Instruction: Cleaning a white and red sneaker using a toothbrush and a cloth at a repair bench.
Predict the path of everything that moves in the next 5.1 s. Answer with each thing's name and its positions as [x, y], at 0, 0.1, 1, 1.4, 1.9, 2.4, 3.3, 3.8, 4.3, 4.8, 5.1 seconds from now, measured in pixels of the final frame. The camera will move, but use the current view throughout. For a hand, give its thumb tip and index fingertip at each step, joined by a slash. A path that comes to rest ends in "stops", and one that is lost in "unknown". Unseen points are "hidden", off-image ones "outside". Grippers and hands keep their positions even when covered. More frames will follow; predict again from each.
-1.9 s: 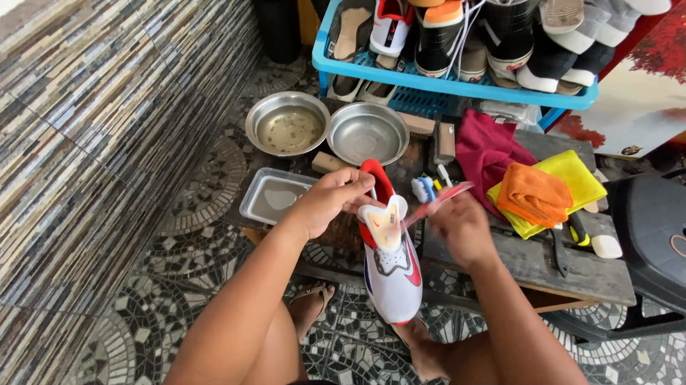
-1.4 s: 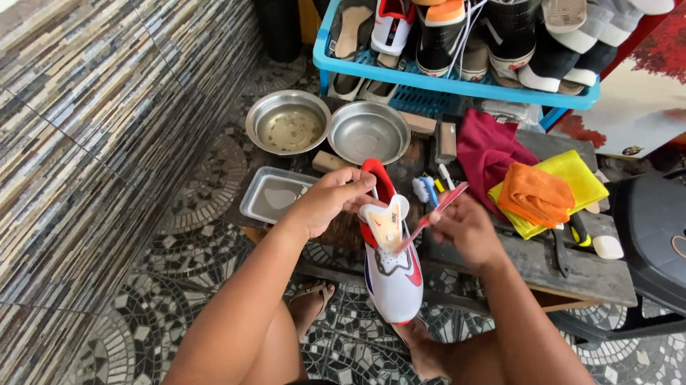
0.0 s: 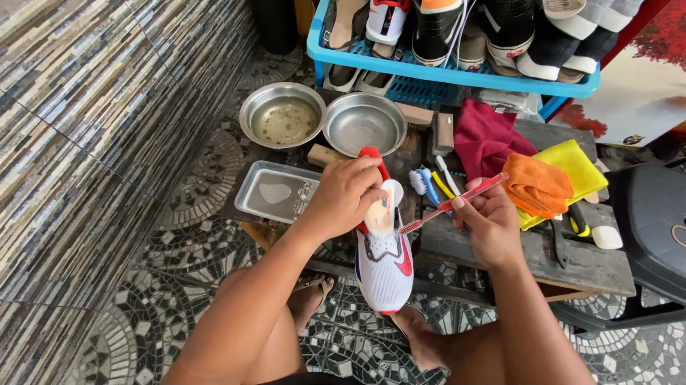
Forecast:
red toothbrush: [451, 204] [450, 204] [428, 212] [418, 214] [427, 206] [420, 209] [415, 213] [413, 217] [427, 206] [425, 210] [425, 213]
right hand: [458, 201]/[471, 191] [456, 202]/[470, 192] [432, 206]/[442, 198] [424, 209]/[430, 201] [427, 205]/[437, 197] [415, 206]/[431, 192] [411, 210]/[428, 198] [408, 218]/[425, 207] [423, 201]/[443, 190] [422, 208]/[440, 196] [420, 211]/[438, 198]

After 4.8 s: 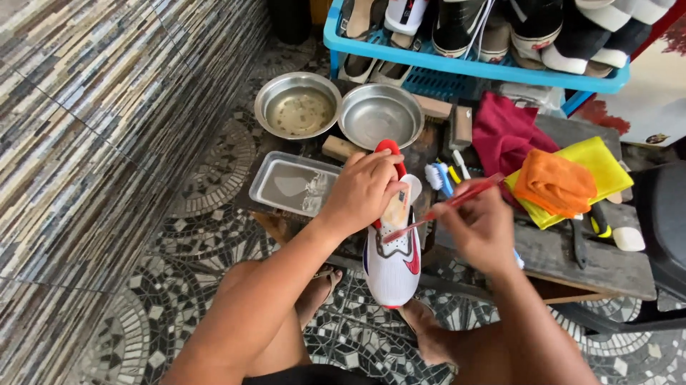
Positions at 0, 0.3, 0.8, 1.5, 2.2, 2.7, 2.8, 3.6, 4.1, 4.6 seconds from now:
red toothbrush: [442, 209] [442, 211] [432, 211] [440, 208] [443, 207] [430, 219] [439, 207] [429, 217] [518, 181] [448, 199]
right hand: [439, 206]/[458, 194] [436, 209]/[455, 196] [423, 212]/[439, 201] [426, 206]/[445, 192] [445, 207]/[452, 200] [433, 216]/[439, 208] [443, 204]/[448, 200] [428, 216]/[439, 206] [517, 178]/[539, 173] [428, 201]/[424, 199]

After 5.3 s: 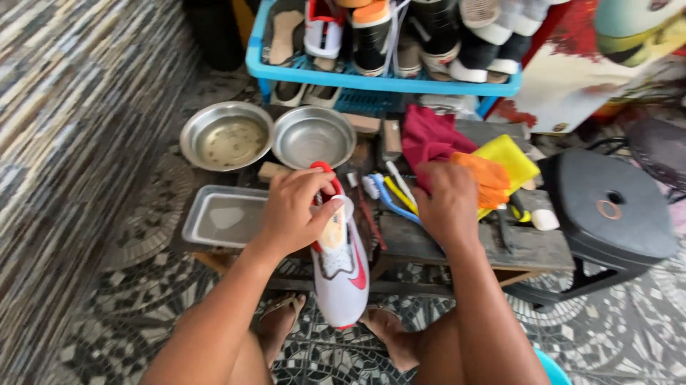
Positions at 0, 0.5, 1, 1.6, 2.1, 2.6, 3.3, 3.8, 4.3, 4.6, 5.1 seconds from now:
white and red sneaker: [339, 257] [343, 264] [338, 269] [338, 269] [336, 258] [327, 248] [336, 262] [335, 261] [335, 263] [337, 264] [332, 267]
orange cloth: [485, 180] [464, 169] [398, 214] [379, 190] [394, 221] [353, 267] [332, 209] [353, 198] [372, 189] [339, 228] [366, 211]
left hand: [341, 203]/[331, 193] [359, 214]/[347, 198] [355, 215]/[324, 169] [342, 197]/[351, 182] [324, 191]/[323, 194] [325, 197]/[330, 206] [303, 162]/[338, 176] [297, 166]/[335, 181] [311, 183]/[332, 179] [324, 220]/[328, 175] [345, 231]/[344, 218]
right hand: [413, 191]/[422, 165] [485, 160]/[491, 147] [464, 191]/[453, 173] [470, 225]/[388, 177] [397, 225]/[387, 210] [374, 276]/[344, 267] [330, 223]/[323, 208] [377, 197]/[374, 174] [387, 196]/[376, 180] [335, 233]/[330, 221] [364, 214]/[363, 194]

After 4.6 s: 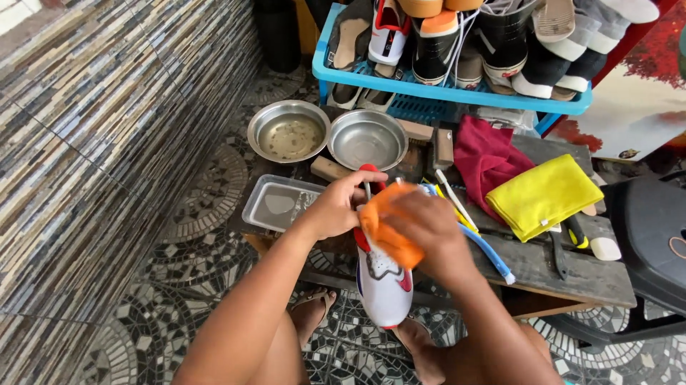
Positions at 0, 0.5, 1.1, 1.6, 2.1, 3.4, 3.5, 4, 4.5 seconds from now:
white and red sneaker: [381, 262] [377, 263] [370, 270] [379, 265] [376, 261] [373, 273] [372, 273] [377, 258] [383, 244]
orange cloth: [390, 226] [418, 212] [400, 236] [394, 222] [417, 193] [391, 226] [390, 224] [416, 216] [381, 286]
left hand: [372, 219]/[380, 176] [392, 231]/[392, 219] [374, 218]/[385, 220] [376, 221]/[403, 210] [363, 219]/[384, 212] [368, 222]/[388, 213] [368, 220]/[390, 210] [373, 219]/[389, 215] [379, 216]/[365, 209]
right hand: [385, 230]/[382, 219] [415, 216]/[417, 196] [412, 235]/[401, 225] [393, 242]/[383, 229] [418, 196]/[410, 189] [384, 248]/[377, 245] [385, 248]/[376, 241] [413, 219]/[409, 215] [398, 295]/[376, 277]

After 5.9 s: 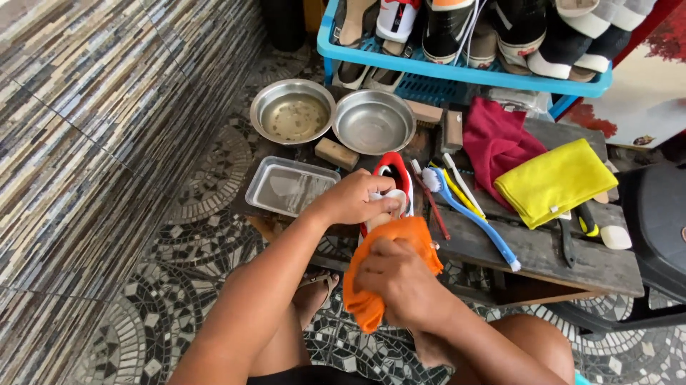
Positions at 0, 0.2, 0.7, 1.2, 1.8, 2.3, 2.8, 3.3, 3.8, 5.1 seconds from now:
white and red sneaker: [388, 210] [383, 219] [393, 194] [386, 242] [379, 241] [379, 250] [410, 157] [388, 158] [398, 174] [394, 181]
orange cloth: [388, 262] [406, 273] [379, 262] [510, 178] [549, 185] stops
left hand: [400, 203]/[370, 199] [398, 199]/[372, 196] [400, 202]/[384, 203] [394, 201]/[396, 185] [398, 187]/[402, 188] [366, 158]/[397, 156] [425, 253]/[378, 144] [391, 193]/[388, 169] [391, 188]/[389, 174] [382, 189]/[395, 180]
right hand: [377, 290]/[361, 289] [423, 277]/[415, 259] [367, 250]/[383, 224] [528, 171]/[546, 166] [420, 200]/[430, 158] [448, 202]/[448, 207] [483, 192]/[458, 197] [416, 233]/[421, 219] [404, 248]/[408, 236] [440, 288]/[418, 280]

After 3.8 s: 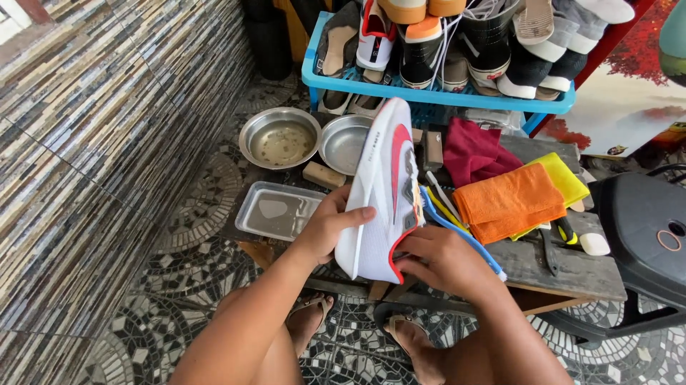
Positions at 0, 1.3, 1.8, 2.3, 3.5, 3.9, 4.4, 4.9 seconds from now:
white and red sneaker: [383, 195] [379, 202] [326, 144] [283, 129] [353, 166] [371, 181] [370, 192] [371, 193]
black shoe tree with metal rod: hidden [412, 304] [398, 220] [409, 217] [501, 162] stops
left hand: [376, 208]/[375, 195] [368, 210]/[381, 200] [323, 179]/[330, 140] [285, 168]/[286, 120] [322, 160]/[348, 152] [342, 168]/[385, 162] [360, 203]/[375, 183] [371, 205]/[376, 180]
right hand: [393, 266]/[396, 254] [426, 302]/[406, 296] [416, 265]/[408, 285] [448, 280]/[435, 305] [451, 158]/[453, 153] [466, 181]/[456, 161] [402, 191]/[400, 187] [387, 219]/[388, 227]

